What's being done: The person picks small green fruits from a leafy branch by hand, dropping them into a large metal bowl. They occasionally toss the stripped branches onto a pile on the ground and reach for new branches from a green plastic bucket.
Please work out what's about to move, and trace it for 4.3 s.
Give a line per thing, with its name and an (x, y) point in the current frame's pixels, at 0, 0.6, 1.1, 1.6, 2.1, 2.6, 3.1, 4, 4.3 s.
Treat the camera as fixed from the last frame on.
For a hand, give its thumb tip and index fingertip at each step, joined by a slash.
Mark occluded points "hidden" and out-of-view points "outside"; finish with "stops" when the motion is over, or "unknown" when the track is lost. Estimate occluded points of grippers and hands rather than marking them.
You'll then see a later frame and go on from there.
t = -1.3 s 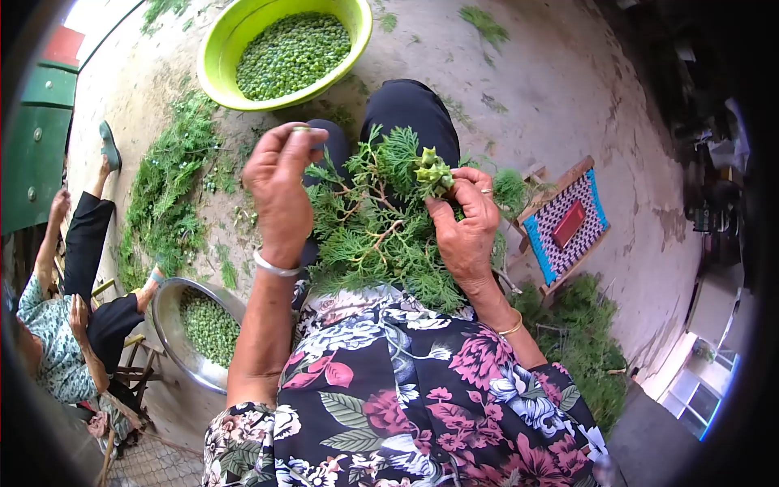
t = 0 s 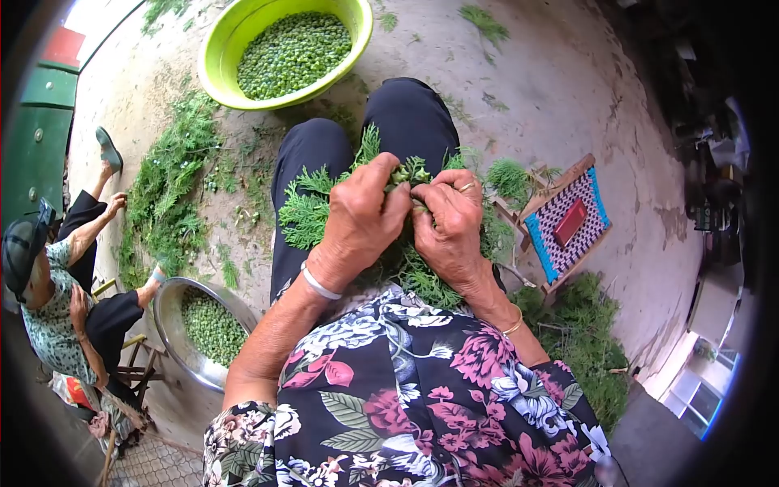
left hand: (401, 183)/(398, 168) (369, 177)/(377, 177) (390, 172)/(388, 178) outside (412, 152)/(402, 145) (407, 205)/(389, 186) (396, 212)/(383, 197) (402, 219)/(398, 221) (389, 191)/(383, 190)
right hand: (419, 205)/(417, 194) (434, 201)/(439, 191) (431, 203)/(434, 191) (429, 202)/(431, 189) (427, 213)/(428, 195) (420, 223)/(418, 205) (415, 227)/(414, 208) (423, 226)/(420, 205) (423, 225)/(421, 206)

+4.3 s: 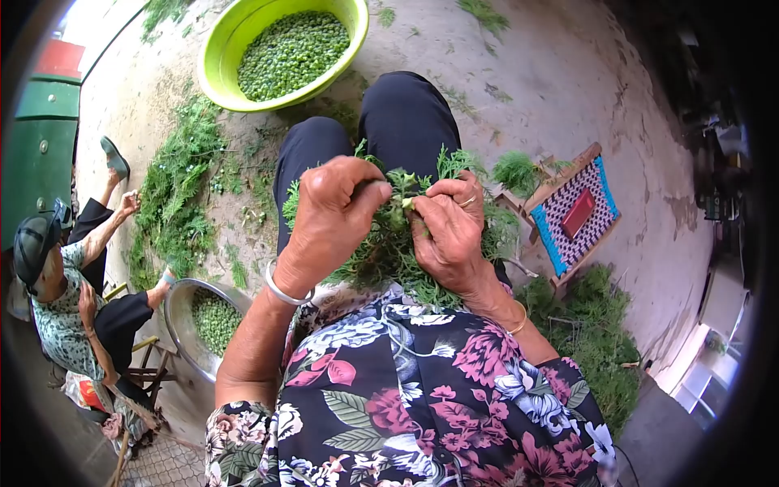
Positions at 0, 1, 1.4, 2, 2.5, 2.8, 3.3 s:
leafy cypress branch with green cones: (392, 231) (398, 223) (396, 228) (400, 226) (400, 211) (393, 227) (396, 230)
left hand: (382, 186)/(377, 185) (400, 200)/(404, 173) (377, 186)/(388, 182) (407, 191)/(396, 184) (380, 230)/(392, 223) (365, 176)/(372, 182) (407, 207)/(399, 195)
right hand: (420, 219)/(417, 200) (420, 203)/(420, 191) (420, 204)/(419, 193) (422, 203)/(422, 191) (427, 202)/(428, 187) (428, 210)/(427, 194) (431, 213)/(423, 194)

